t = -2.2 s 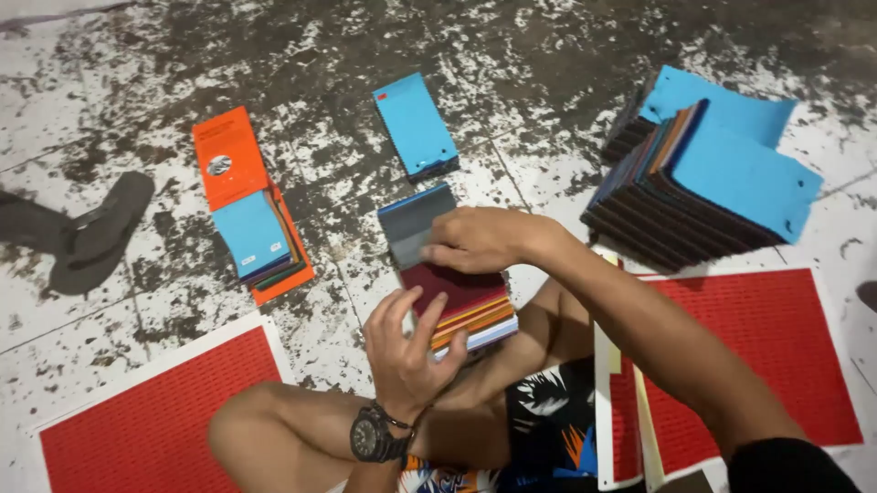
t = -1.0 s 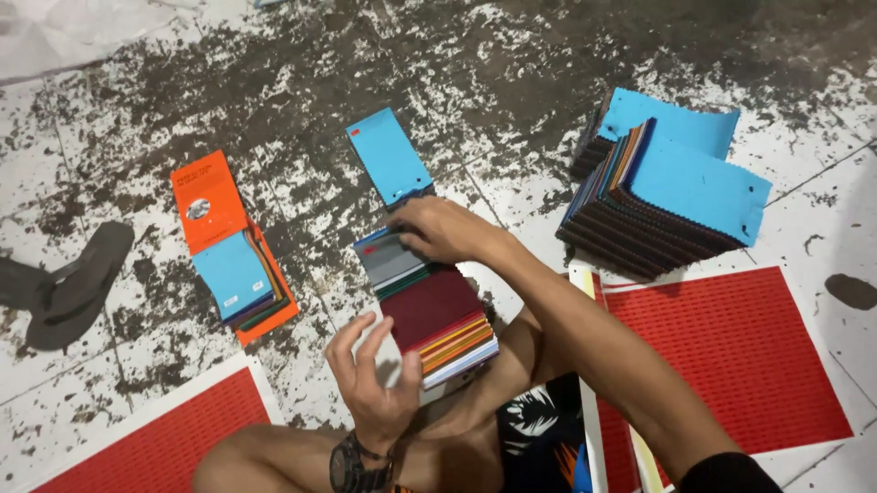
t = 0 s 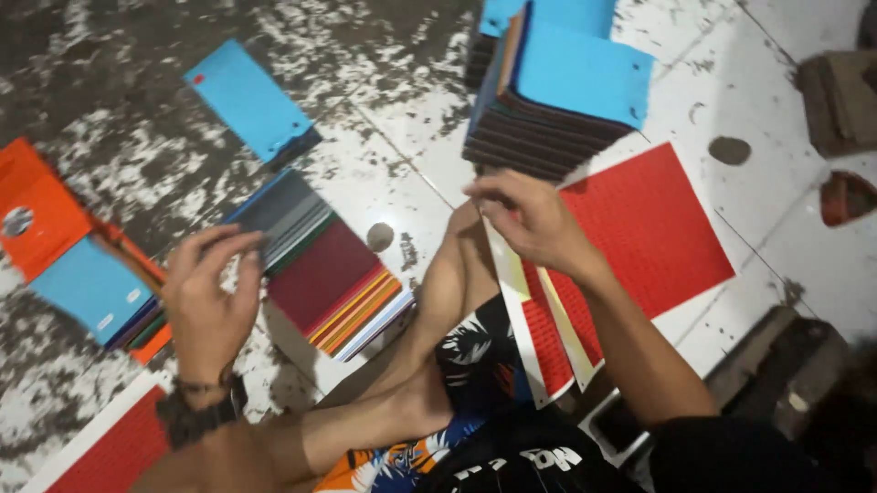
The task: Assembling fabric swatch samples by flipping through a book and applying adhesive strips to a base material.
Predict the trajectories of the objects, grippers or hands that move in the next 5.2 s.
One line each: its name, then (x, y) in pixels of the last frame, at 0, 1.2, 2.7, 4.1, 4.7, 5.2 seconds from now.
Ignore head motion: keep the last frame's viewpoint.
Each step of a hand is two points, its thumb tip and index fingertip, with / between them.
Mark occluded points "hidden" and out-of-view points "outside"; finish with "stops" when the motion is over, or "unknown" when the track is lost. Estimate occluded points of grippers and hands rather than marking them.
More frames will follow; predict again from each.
red sticker sheet with wide peeled yellow strip: (534, 315) (517, 261) (552, 285) (529, 280) stops
left hand: (252, 253)/(258, 237) (520, 326)/(528, 279) (554, 303)/(550, 289) (527, 333)/(513, 276) stops
right hand: (483, 206)/(468, 189) (522, 305)/(537, 297) (556, 301)/(528, 261) (558, 320)/(550, 302) stops

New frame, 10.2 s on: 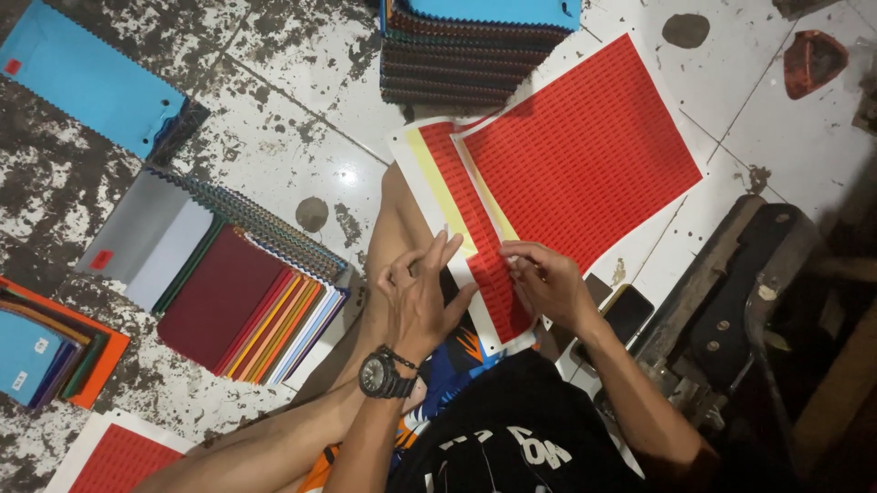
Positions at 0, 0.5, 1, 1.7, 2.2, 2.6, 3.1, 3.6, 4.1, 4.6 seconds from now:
left hand: (473, 288)/(446, 231) (465, 286)/(442, 230) (481, 293)/(446, 234) (474, 296)/(439, 234) (470, 294)/(428, 231) (473, 291)/(432, 232) (466, 299)/(430, 236) (463, 303)/(430, 236) (467, 307)/(432, 238) (469, 301)/(440, 237)
right hand: (519, 260)/(498, 249) (516, 258)/(495, 247) (510, 258)/(497, 248) (489, 275)/(495, 251) (485, 280)/(490, 251) (486, 279)/(488, 250) (487, 277)/(489, 250) (487, 278)/(490, 250) (487, 277)/(491, 250) (454, 271)/(474, 244)

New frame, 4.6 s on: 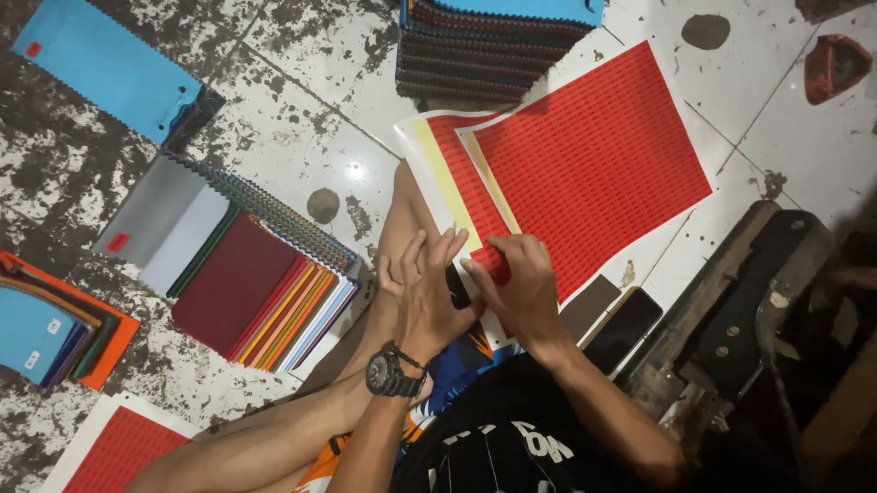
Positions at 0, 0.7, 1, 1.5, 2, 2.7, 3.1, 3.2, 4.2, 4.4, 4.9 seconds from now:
multicolored fabric swatch stack with maroon page: (227, 267) (227, 267) (227, 267) (227, 267) (227, 267) (227, 267) (227, 267) (227, 267) (234, 276) (241, 271) (255, 262)
red sticker sheet with wide peeled yellow strip: (476, 229) (476, 227) (474, 227) (472, 226) (472, 224) (475, 224) (476, 223) (477, 223) (349, 370) stops
left hand: (479, 296)/(453, 230) (484, 301)/(453, 231) (483, 300)/(454, 232) (474, 305)/(455, 229) (469, 303)/(448, 230) (484, 300)/(449, 231) (478, 304)/(443, 230) (476, 304)/(446, 230) (116, 348)/(44, 287) (111, 346)/(32, 291) (114, 322)/(38, 274)
right hand: (465, 265)/(487, 238) (466, 264)/(488, 241) (466, 265)/(489, 243) (467, 267)/(486, 245) (466, 268)/(483, 246) (469, 259)/(487, 245) (470, 264)/(486, 246) (471, 265)/(487, 244) (190, 253)/(135, 251) (176, 267)/(139, 267) (130, 252)/(96, 247)

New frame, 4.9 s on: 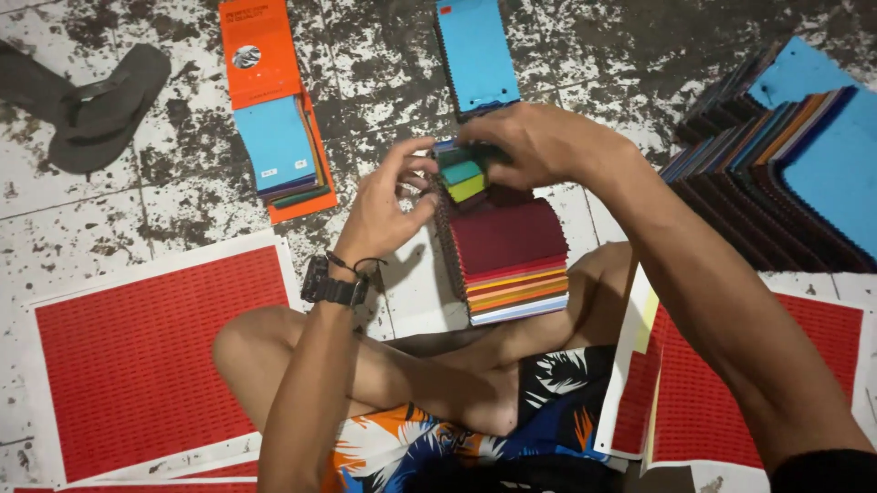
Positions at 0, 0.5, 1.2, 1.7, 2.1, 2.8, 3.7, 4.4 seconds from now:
left hand: (433, 201)/(433, 142) (447, 178)/(428, 117) (445, 168)/(427, 116) (432, 160)/(424, 119) (430, 163)/(420, 118) (434, 163)/(422, 118) (426, 160)/(422, 123) (424, 160)/(422, 124)
right hand: (486, 170)/(465, 151) (521, 168)/(463, 129) (497, 153)/(474, 133) (485, 149)/(484, 140) (503, 174)/(500, 172) (499, 157)/(503, 157) (497, 168)/(497, 166) (503, 169)/(485, 150)

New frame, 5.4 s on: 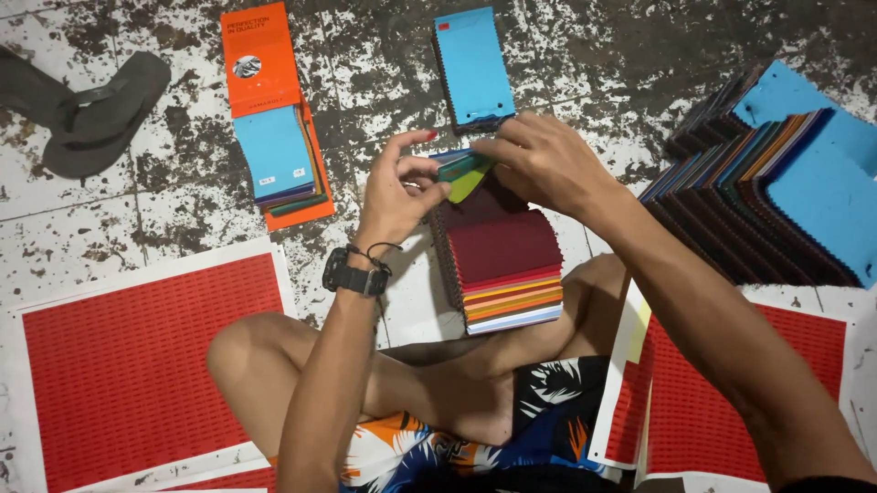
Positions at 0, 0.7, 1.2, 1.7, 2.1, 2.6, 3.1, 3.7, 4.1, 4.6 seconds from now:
left hand: (448, 190)/(427, 135) (440, 179)/(426, 134) (442, 178)/(426, 131) (416, 187)/(416, 132) (404, 178)/(405, 130) (410, 183)/(420, 142) (418, 193)/(424, 145) (415, 194)/(426, 147) (423, 194)/(416, 134) (435, 188)/(419, 136)
right hand: (499, 160)/(488, 155) (501, 166)/(486, 160) (500, 169)/(484, 164) (496, 181)/(468, 163) (496, 188)/(480, 185) (497, 189)/(485, 188) (497, 203)/(482, 185) (496, 192)/(484, 189) (479, 157)/(471, 151) (476, 158)/(478, 143)

